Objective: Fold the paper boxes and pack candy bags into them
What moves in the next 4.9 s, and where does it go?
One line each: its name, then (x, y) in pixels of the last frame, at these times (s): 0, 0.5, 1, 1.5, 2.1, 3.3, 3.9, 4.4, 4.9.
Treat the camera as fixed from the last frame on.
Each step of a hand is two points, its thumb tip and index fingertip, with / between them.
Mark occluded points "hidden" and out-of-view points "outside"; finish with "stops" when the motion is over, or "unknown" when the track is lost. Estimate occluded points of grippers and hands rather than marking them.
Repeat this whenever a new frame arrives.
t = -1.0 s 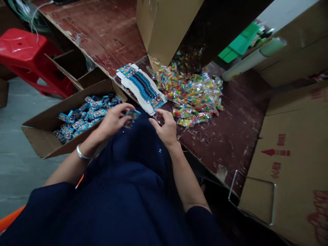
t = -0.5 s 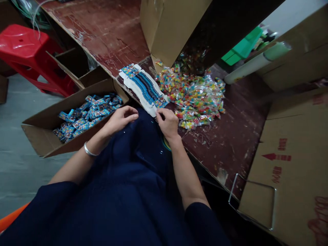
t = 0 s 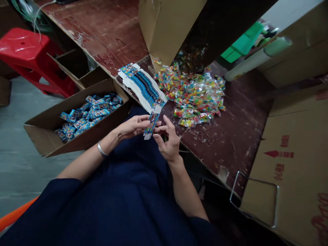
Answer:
small blue printed paper box: (153, 122) (150, 123) (153, 126) (149, 133) (150, 133) (148, 131) (158, 135) (157, 128) (156, 134)
clear bag of colorful candy: hidden hidden hidden hidden hidden (181, 116) (165, 125) hidden hidden
left hand: (152, 123)/(157, 122) (155, 126)/(155, 126) (156, 128)/(152, 111) (155, 132)/(152, 124) (152, 133)/(151, 120) (144, 130)/(143, 123) (157, 140)/(155, 132) (158, 133)/(156, 121) (160, 135)/(153, 124)
right hand: (152, 134)/(155, 122) (158, 128)/(162, 122) (158, 124)/(164, 115) (158, 125)/(161, 125) (156, 123)/(159, 126) (180, 111)/(185, 113) (168, 119)/(171, 124) (162, 121)/(161, 122) (161, 124)/(163, 124)

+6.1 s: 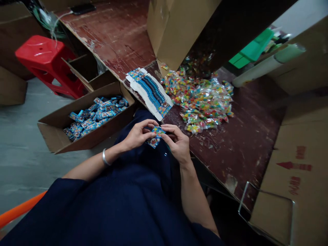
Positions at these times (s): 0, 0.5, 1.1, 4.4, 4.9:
long cardboard carton of packed blue boxes: (89, 118) (89, 118) (89, 118) hidden (77, 98)
left hand: (160, 137)/(160, 128) (120, 102)/(113, 94) (154, 121)/(150, 123) unknown
right hand: (162, 134)/(161, 130) (183, 128)/(183, 125) (162, 119)/(162, 121) (113, 99)/(120, 98) (104, 105)/(106, 105)

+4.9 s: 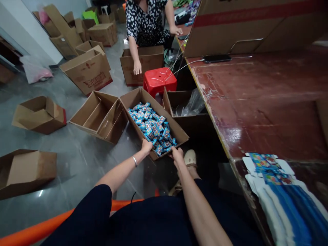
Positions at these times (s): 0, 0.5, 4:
long cardboard carton of packed blue boxes: (153, 124) (139, 98) hidden
left hand: (159, 140)/(153, 135) (133, 102)/(127, 100) unknown
right hand: (169, 145)/(172, 145) (152, 139)/(151, 138) unknown

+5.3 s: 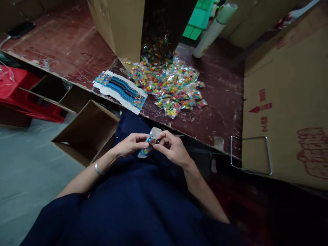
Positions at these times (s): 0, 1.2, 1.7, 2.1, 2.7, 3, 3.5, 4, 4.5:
small blue printed paper box: (149, 143) (146, 140) (145, 142) (146, 141) (140, 139) (136, 144) (151, 129) (150, 136) (148, 139)
clear bag of colorful candy: hidden hidden hidden (170, 115) (171, 112) (171, 111) (156, 126) hidden hidden
left hand: (151, 144)/(155, 142) (146, 139)/(145, 130) (147, 139)/(141, 130) (147, 140)/(145, 126) (137, 137)/(134, 130) (129, 145)/(133, 140) (150, 136)/(149, 130) (152, 138)/(149, 130) (150, 138)/(143, 126)
right hand: (152, 145)/(155, 140) (149, 133)/(148, 130) (148, 132)/(151, 133) (148, 129)/(151, 132) (167, 118)/(169, 114) (177, 112)/(175, 111) (157, 122)/(156, 124) (152, 130)/(152, 131) (150, 127)/(153, 125)

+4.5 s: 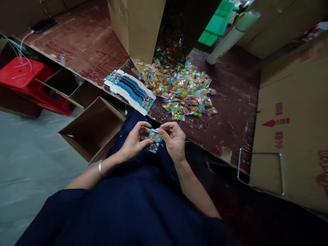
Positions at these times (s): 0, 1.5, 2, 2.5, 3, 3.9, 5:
small blue printed paper box: (147, 104) (141, 114) (148, 135) (151, 130) (151, 135) (148, 134) (142, 141)
left hand: (156, 140)/(150, 127) (139, 107)/(146, 116) (151, 141)/(154, 134) (153, 130)/(148, 126) (154, 137)/(152, 129) (150, 136)/(153, 124) (136, 144)/(141, 139)
right hand: (158, 129)/(161, 127) (147, 129)/(144, 128) (147, 134)/(155, 133) (155, 128)/(154, 128) (156, 128)/(156, 130) (154, 125)/(155, 128) (167, 127)/(169, 121)

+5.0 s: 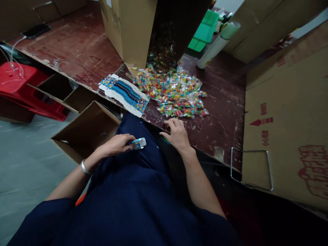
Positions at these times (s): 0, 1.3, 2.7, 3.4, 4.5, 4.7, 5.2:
small blue printed paper box: (137, 144) (146, 134) (146, 136) (146, 137) hidden hidden hidden
small blue printed paper box: (141, 105) (141, 105) (141, 105) (141, 105) (142, 104) (141, 108) (139, 134)
left hand: (132, 147)/(136, 142) (146, 137)/(144, 135) (148, 138)/(149, 128) (150, 136)/(143, 126) (118, 124)/(117, 120) (129, 116)/(132, 122) (141, 138)/(148, 129)
right hand: (162, 129)/(164, 123) (166, 127)/(164, 128) (154, 130)/(149, 134) (148, 130)/(151, 131) (140, 114)/(140, 113) (146, 120)/(143, 121) (142, 138)/(144, 125)

